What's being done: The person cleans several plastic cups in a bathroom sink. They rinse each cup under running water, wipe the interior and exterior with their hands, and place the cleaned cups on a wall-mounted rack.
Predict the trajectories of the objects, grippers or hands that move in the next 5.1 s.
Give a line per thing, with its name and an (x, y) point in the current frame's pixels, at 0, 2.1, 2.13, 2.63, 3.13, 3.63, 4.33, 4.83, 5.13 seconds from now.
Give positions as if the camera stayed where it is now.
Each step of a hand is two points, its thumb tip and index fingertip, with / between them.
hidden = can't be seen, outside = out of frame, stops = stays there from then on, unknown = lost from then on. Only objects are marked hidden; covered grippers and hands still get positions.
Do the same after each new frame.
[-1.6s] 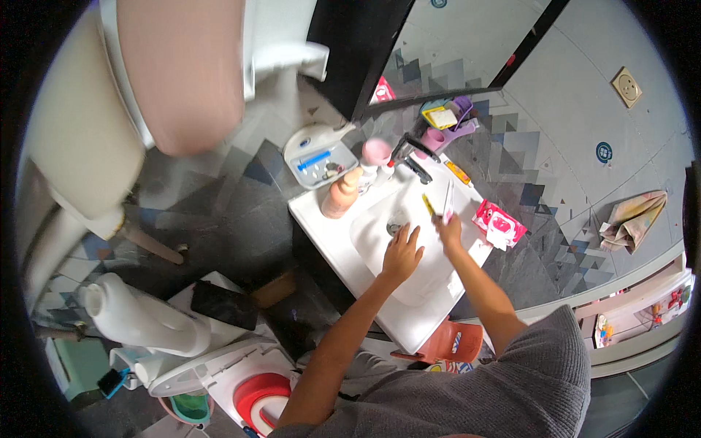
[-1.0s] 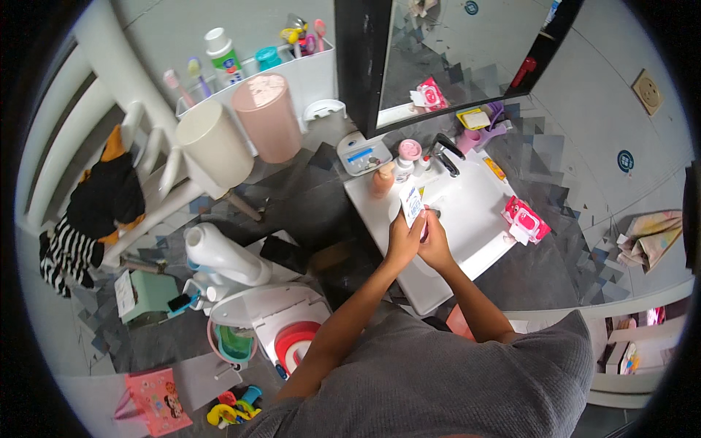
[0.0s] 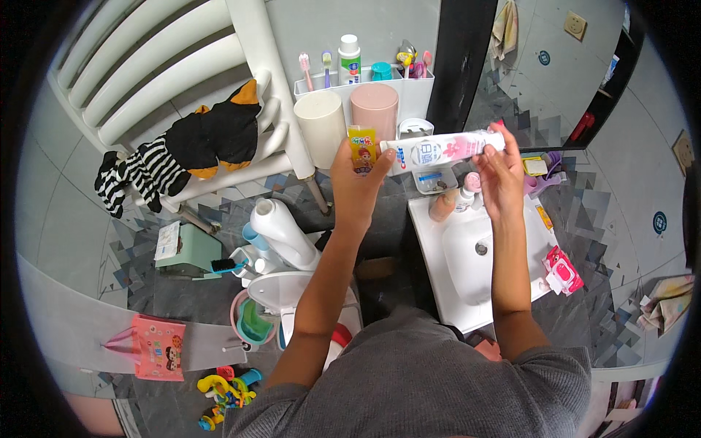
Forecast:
white and pink toothpaste tube: (441, 150) (352, 60) (355, 58) (352, 61) (345, 60) (343, 61) hidden hidden hidden
small yellow toothpaste tube: (363, 151) (374, 9) (379, 8) outside (380, 49) (364, 53) hidden hidden hidden
left hand: (393, 149)/(381, 145) (361, 46)/(353, 30) (362, 50)/(356, 34) (361, 65)/(357, 43) (353, 59)/(350, 39) (354, 59)/(352, 39) (370, 103)/(363, 79) (344, 255)/(345, 237) (301, 272)/(298, 260)
right hand: (487, 147)/(491, 123) (387, 1)/outside (384, 5)/(390, 1) outside (398, 30)/(388, 30) (376, 18)/(363, 2) (376, 83)/(358, 56) (343, 251)/(323, 234) (302, 274)/(286, 254)

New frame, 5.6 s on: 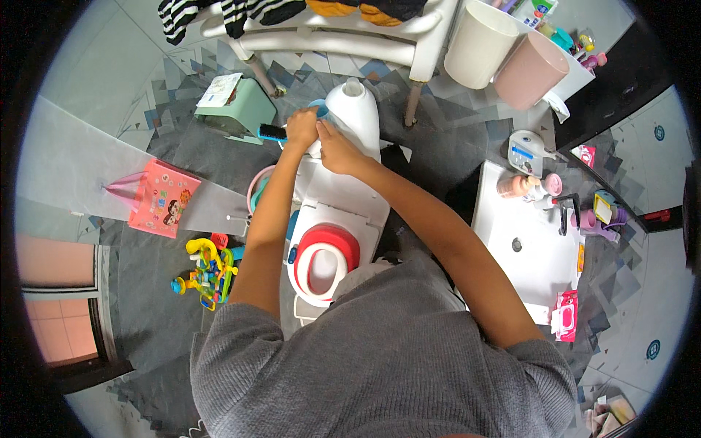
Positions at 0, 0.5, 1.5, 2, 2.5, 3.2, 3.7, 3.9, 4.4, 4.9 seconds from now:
light blue plastic cup: (318, 108) (316, 106) (396, 146) (554, 228) (565, 276) (503, 236) (364, 306) (335, 325) (280, 361) (293, 400)
black mirrored cabinet door: (635, 153) (635, 153) (635, 153) (635, 153) (635, 153) (635, 153) (635, 153) (641, 158) (654, 170) (666, 183)
left hand: (318, 121)/(317, 108) (321, 118)/(319, 118) (366, 165)/(385, 154) (517, 232)/(535, 235) (545, 266)/(555, 267) (487, 235)/(499, 224) (405, 273)/(403, 266) (383, 284)/(381, 279) (335, 313)/(331, 308) (344, 343)/(343, 338)
right hand: (323, 149)/(319, 122) (320, 156)/(320, 127) (373, 160)/(427, 120) (504, 207)/(545, 201) (531, 260)/(564, 261) (666, 203)/(671, 199) (647, 229)/(652, 221) (637, 247)/(644, 239) (638, 268)/(645, 266) (633, 272)/(638, 263)

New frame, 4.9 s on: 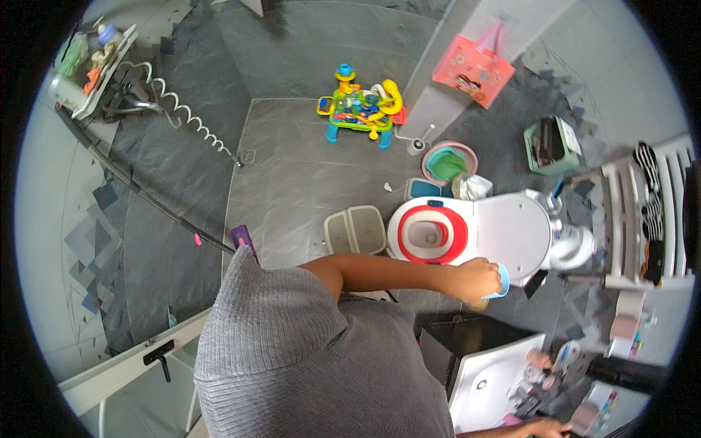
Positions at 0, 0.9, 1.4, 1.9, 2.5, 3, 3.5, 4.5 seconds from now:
light blue plastic cup: (497, 280) (443, 425) outside (487, 408) (503, 398) (501, 387) (499, 386) (493, 382)
black mirrored cabinet door: (608, 411) (597, 398) (589, 389) (595, 360) (597, 323) stops
left hand: (479, 292)/(487, 290) (432, 426)/(438, 430) outside (478, 412)/(507, 402) (497, 403)/(518, 391) (492, 391)/(510, 381) (489, 390)/(506, 381) (502, 380)/(499, 373)
right hand: (571, 428)/(568, 432) (429, 416)/(462, 427) outside unknown

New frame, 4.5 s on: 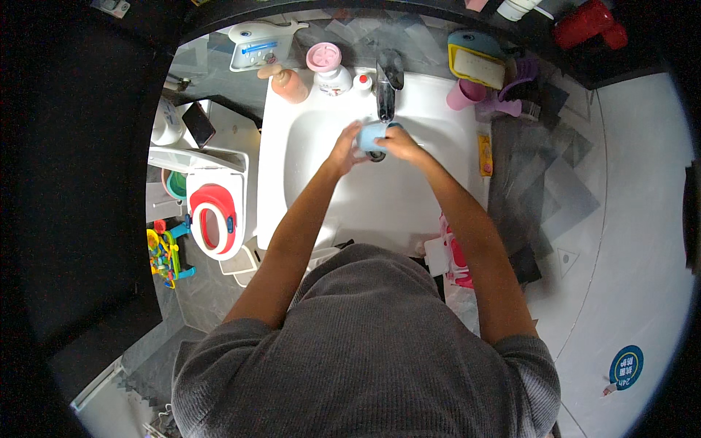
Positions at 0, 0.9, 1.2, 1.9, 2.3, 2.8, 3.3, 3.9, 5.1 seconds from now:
right hand: (374, 144)/(375, 144) (359, 120)/(353, 124) (350, 139)/(359, 139) (355, 130)/(355, 133) (357, 160)/(358, 149) (362, 175)/(361, 165) (360, 130)/(356, 132) (366, 160)/(359, 139) (376, 165)/(369, 157)

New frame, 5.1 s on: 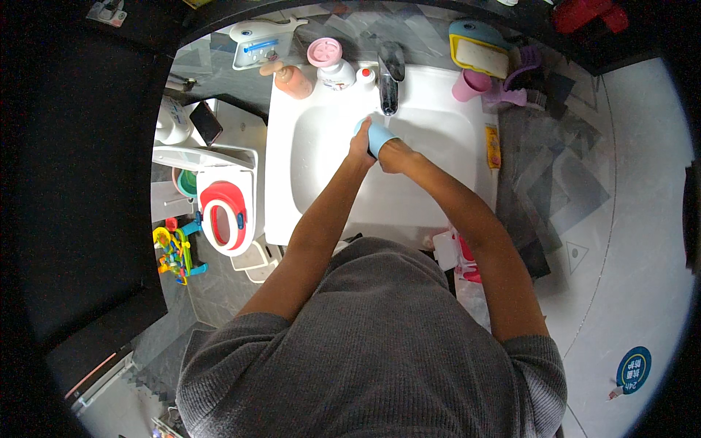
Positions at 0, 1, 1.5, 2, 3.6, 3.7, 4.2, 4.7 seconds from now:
light blue plastic cup: (377, 137) (354, 124) (328, 116) (329, 124) (381, 133) (377, 135) (382, 134) (376, 124)
left hand: (368, 118)/(376, 124) (351, 104)/(333, 106) (299, 108)/(311, 107) (322, 113)/(346, 104) (376, 118)/(369, 125) (372, 118)/(371, 125) (379, 116)/(384, 122) (368, 108)/(377, 113)
right hand: (384, 159)/(377, 150) (376, 175)/(370, 151) (383, 163)/(388, 138) (370, 153)/(379, 119) (379, 155)/(373, 146) (372, 156)/(372, 151) (370, 160)/(366, 148) (361, 139)/(359, 131)

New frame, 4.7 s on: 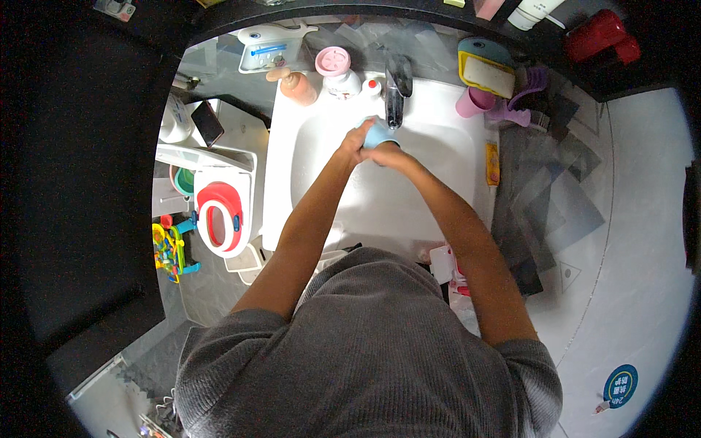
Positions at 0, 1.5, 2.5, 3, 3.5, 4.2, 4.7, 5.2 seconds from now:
light blue plastic cup: (378, 134) (391, 136) (393, 144) (386, 140) (387, 137) (367, 131) (349, 124) (363, 137)
left hand: (371, 117)/(379, 123) (375, 134)/(386, 138) (378, 117)/(386, 123) (399, 138)/(388, 128) (395, 156)/(378, 124) (374, 150)/(357, 109) (345, 142)/(358, 122) (358, 154)/(366, 135)
right hand: (362, 149)/(360, 139) (381, 150)/(404, 120) (388, 164)/(411, 139) (392, 152)/(412, 129) (409, 116)/(403, 94) (380, 145)/(388, 113) (366, 157)/(364, 134) (371, 171)/(372, 151)

